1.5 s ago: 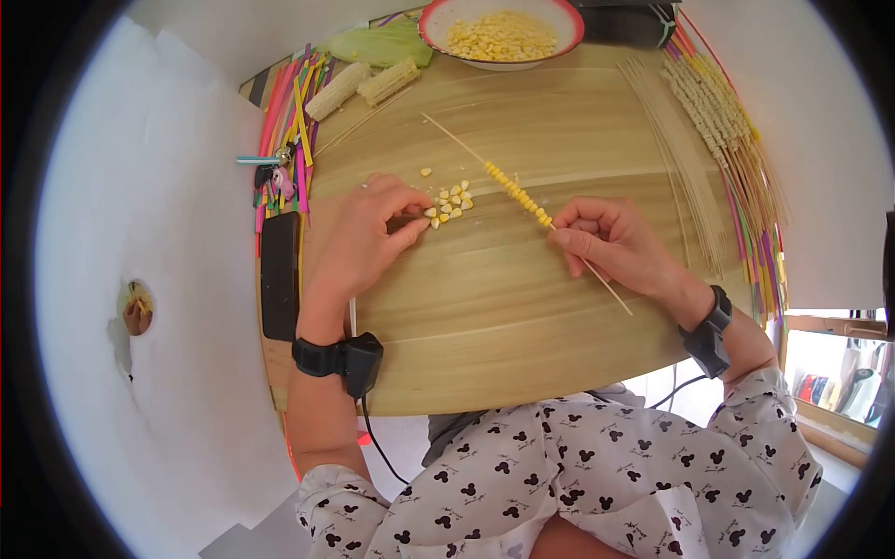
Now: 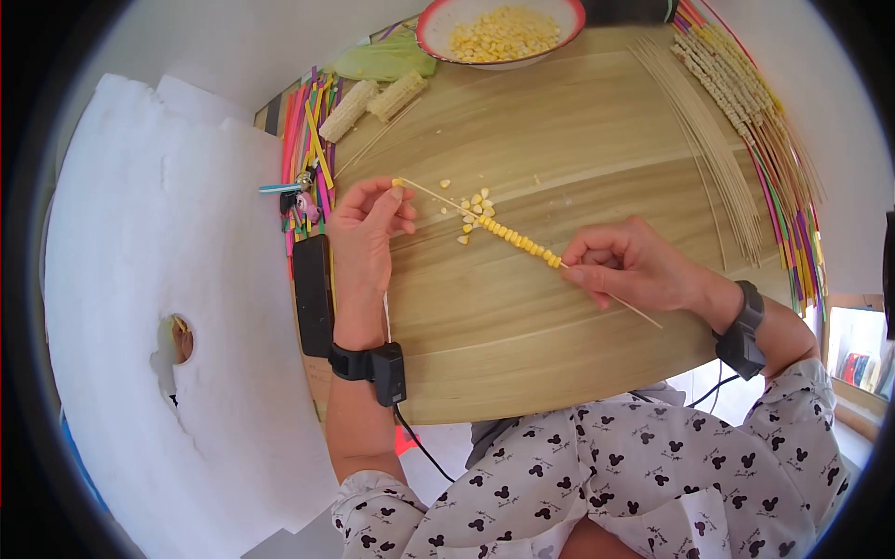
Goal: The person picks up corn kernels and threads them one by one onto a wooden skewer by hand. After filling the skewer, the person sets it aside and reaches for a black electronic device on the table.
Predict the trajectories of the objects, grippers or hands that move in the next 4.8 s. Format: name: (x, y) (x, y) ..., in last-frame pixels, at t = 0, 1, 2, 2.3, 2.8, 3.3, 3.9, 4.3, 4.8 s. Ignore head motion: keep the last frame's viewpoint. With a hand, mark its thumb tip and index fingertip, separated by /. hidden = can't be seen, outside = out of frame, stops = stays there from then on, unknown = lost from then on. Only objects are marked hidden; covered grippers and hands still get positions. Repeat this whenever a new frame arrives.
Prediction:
wooden skewer with corn kernels: (524, 243) (523, 246) (522, 243) (522, 247) (524, 239) (525, 238) (521, 233) (522, 233) (551, 200)
yellow corn kernel: (397, 182) (393, 182) (382, 174) (377, 178) (379, 181) (391, 180) (455, 201) (468, 205) hidden
left hand: (396, 189)/(396, 180) (397, 189)/(394, 184) (367, 185)/(375, 172) (362, 184)/(373, 171) (361, 187)/(376, 175) (382, 189)/(393, 175) (437, 206)/(446, 196) (454, 211)/(463, 201) (445, 195)/(444, 181)
right hand: (573, 275)/(576, 282) (571, 278)/(577, 285) (572, 278)/(572, 283) (574, 278)/(575, 286) (576, 268)/(575, 277) (577, 266)/(573, 276) (573, 265)/(567, 272) (573, 265)/(567, 272) (581, 229)/(579, 240)

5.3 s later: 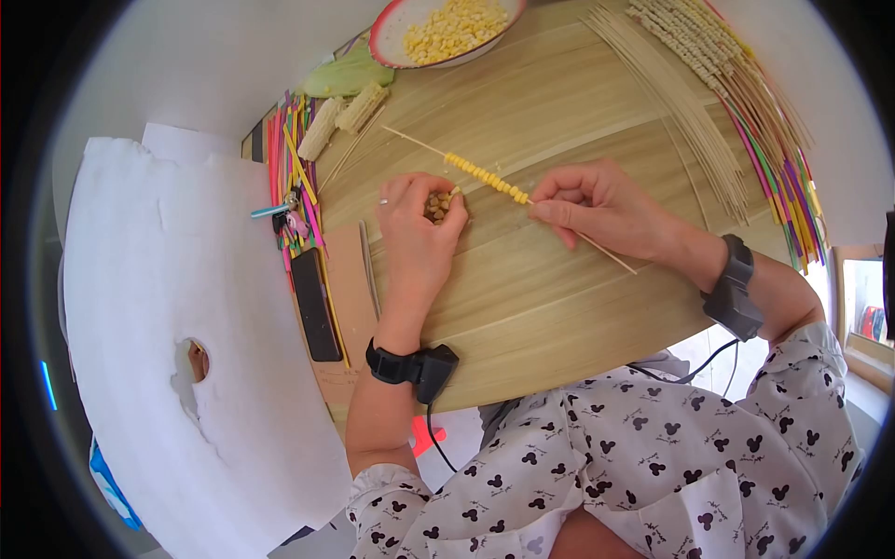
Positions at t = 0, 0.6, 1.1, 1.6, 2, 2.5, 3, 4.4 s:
wooden skewer with corn kernels: (509, 189) (505, 183) (487, 218) (485, 218) (485, 220) (490, 225) (489, 225) (492, 211)
yellow corn kernel: hidden hidden (364, 178) (359, 178) (359, 179) (363, 179) (359, 179) (428, 184)
left hand: (454, 200)/(444, 192) (435, 189)/(427, 180) (362, 185)/(360, 174) (360, 187)/(353, 175) (363, 186)/(352, 175) (365, 188)/(359, 177) (361, 187)/(353, 184) (427, 198)/(420, 185)
right hand: (537, 211)/(538, 220) (537, 207)/(541, 220) (535, 241)/(537, 246) (533, 241)/(537, 248) (534, 243)/(541, 251) (536, 248)/(541, 254) (536, 248)/(540, 255) (535, 237)/(534, 242)

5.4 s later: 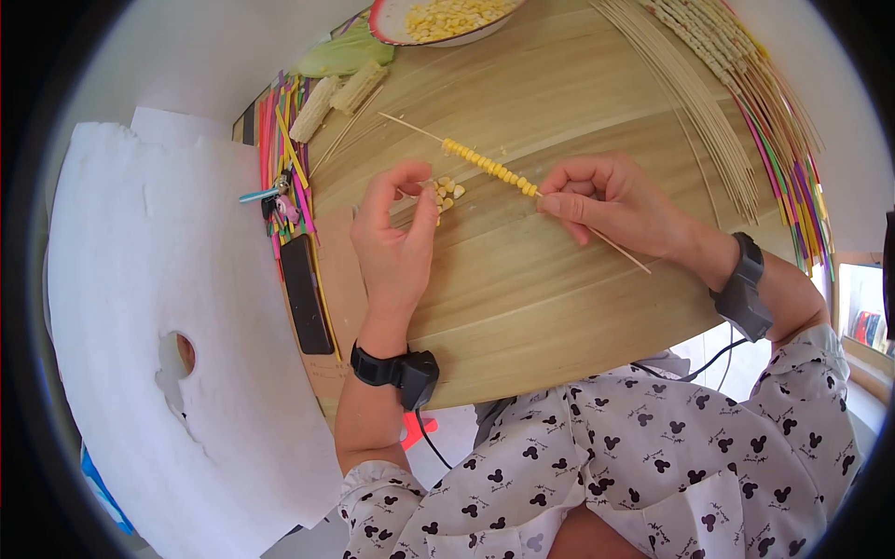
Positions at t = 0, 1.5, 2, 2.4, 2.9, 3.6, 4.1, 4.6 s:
wooden skewer with corn kernels: (513, 179) (500, 170) (489, 166) (481, 169) (479, 179) (496, 180) (502, 181) (493, 179)
left hand: (430, 188)/(424, 172) (335, 181)/(344, 173) (358, 177)/(347, 163) (380, 183)/(378, 168) (374, 196)/(373, 180) (365, 188)/(357, 165) (403, 178)/(398, 163) (376, 173)/(373, 167)
right hand: (548, 204)/(551, 218) (547, 197)/(546, 215) (532, 188)/(533, 198) (524, 188)/(527, 200) (520, 197)/(524, 211) (531, 190)/(530, 206) stops

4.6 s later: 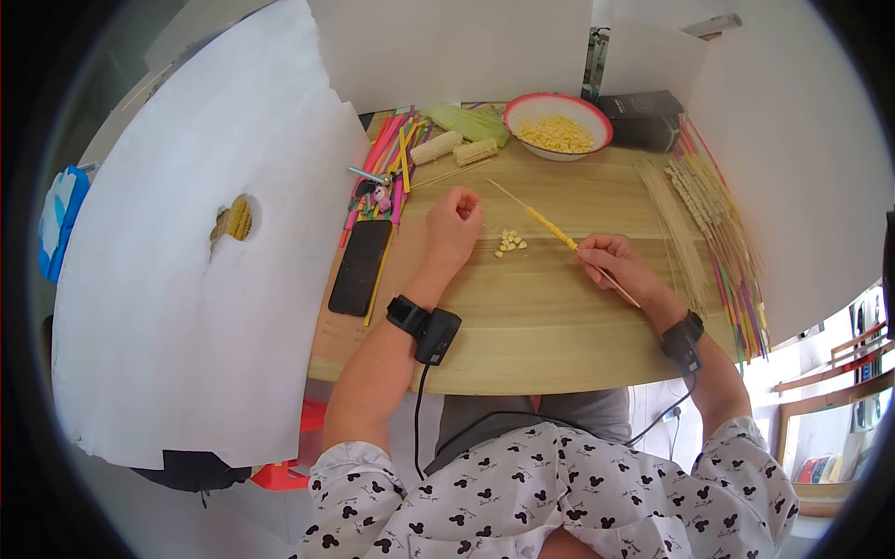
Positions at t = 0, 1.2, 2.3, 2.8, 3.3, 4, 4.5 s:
wooden skewer with corn kernels: (564, 236) (553, 251) stops
left hand: (479, 207)/(477, 203) (463, 196)/(461, 188) (460, 195)/(458, 187) (462, 196)/(459, 188) (464, 196)/(459, 188) (468, 197)/(464, 189) (473, 197)/(469, 188)
right hand: (584, 251)/(579, 261) (575, 269)/(571, 276) (577, 269)/(575, 276) (575, 270)/(573, 277) (574, 272)/(573, 278) (582, 277)/(581, 283) (583, 276)/(582, 281)

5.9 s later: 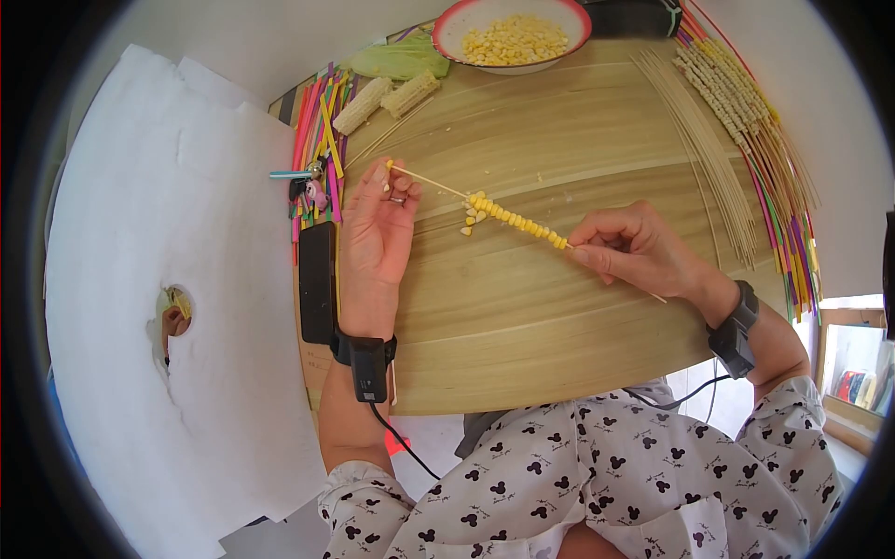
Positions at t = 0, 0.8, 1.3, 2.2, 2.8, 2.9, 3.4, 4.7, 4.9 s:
wooden skewer with corn kernels: (526, 225) (531, 222) (535, 223) (550, 182) (553, 186) (553, 189) (555, 191) (548, 208) (541, 207)
yellow corn kernel: (390, 164) (437, 177) (467, 189) hidden hidden hidden hidden hidden hidden
left hand: (376, 174)/(386, 159) (420, 184)/(428, 167) (454, 197)/(465, 183) (376, 173)/(353, 150) (421, 180)/(419, 167) (448, 194)/(447, 183) (470, 207)/(471, 189) (429, 184)/(429, 171) (416, 183)/(413, 169)
right hand: (579, 256)/(574, 257) (582, 251)/(577, 258) (581, 251)/(578, 257) (584, 214)/(583, 221) (583, 214)/(582, 221) (583, 215)/(582, 222) (582, 213)/(578, 220) (578, 229)/(581, 240) (576, 234)/(578, 242)

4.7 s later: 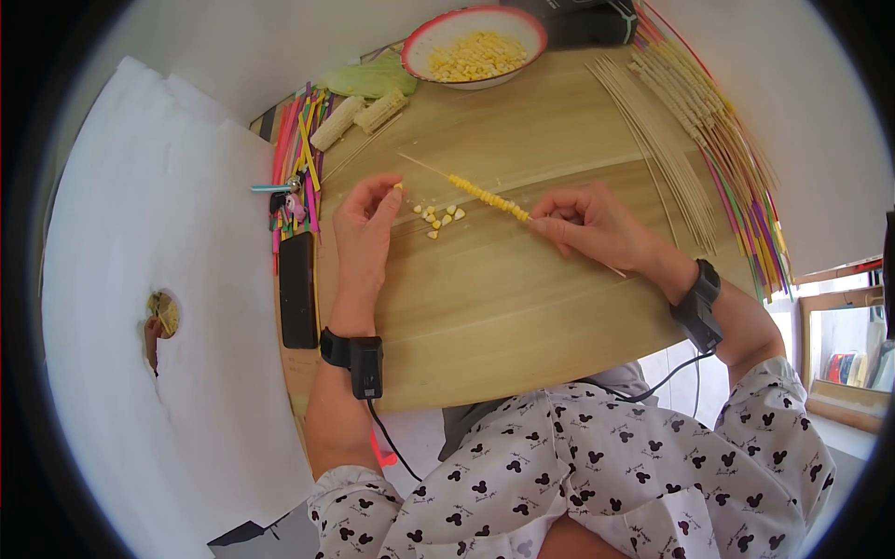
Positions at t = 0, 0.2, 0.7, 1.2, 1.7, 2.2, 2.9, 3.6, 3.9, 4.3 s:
wooden skewer with corn kernels: (509, 208) (503, 208) (486, 229) (483, 226) (483, 228) (480, 231) (483, 231) stops
yellow corn kernel: (399, 186) (386, 184) (371, 185) (371, 181) (368, 183) (368, 184) (372, 183) (377, 184) (383, 183) (401, 185)
left hand: (400, 192)/(400, 181) (388, 192)/(385, 180) (370, 192)/(370, 181) (371, 191)/(370, 177) (369, 189)/(369, 178) (367, 192)/(367, 178) (371, 194)/(371, 181) (374, 193)/(374, 179) (383, 194)/(382, 177) (400, 199)/(400, 180)
right hand: (538, 226)/(542, 236) (536, 230)/(540, 238) (528, 253)/(530, 258) (524, 248)/(527, 254) (525, 250)/(527, 256) (523, 255)/(527, 259) (523, 254)/(527, 259) (525, 254)/(529, 258) (525, 251)/(528, 255) (525, 246)/(525, 253)

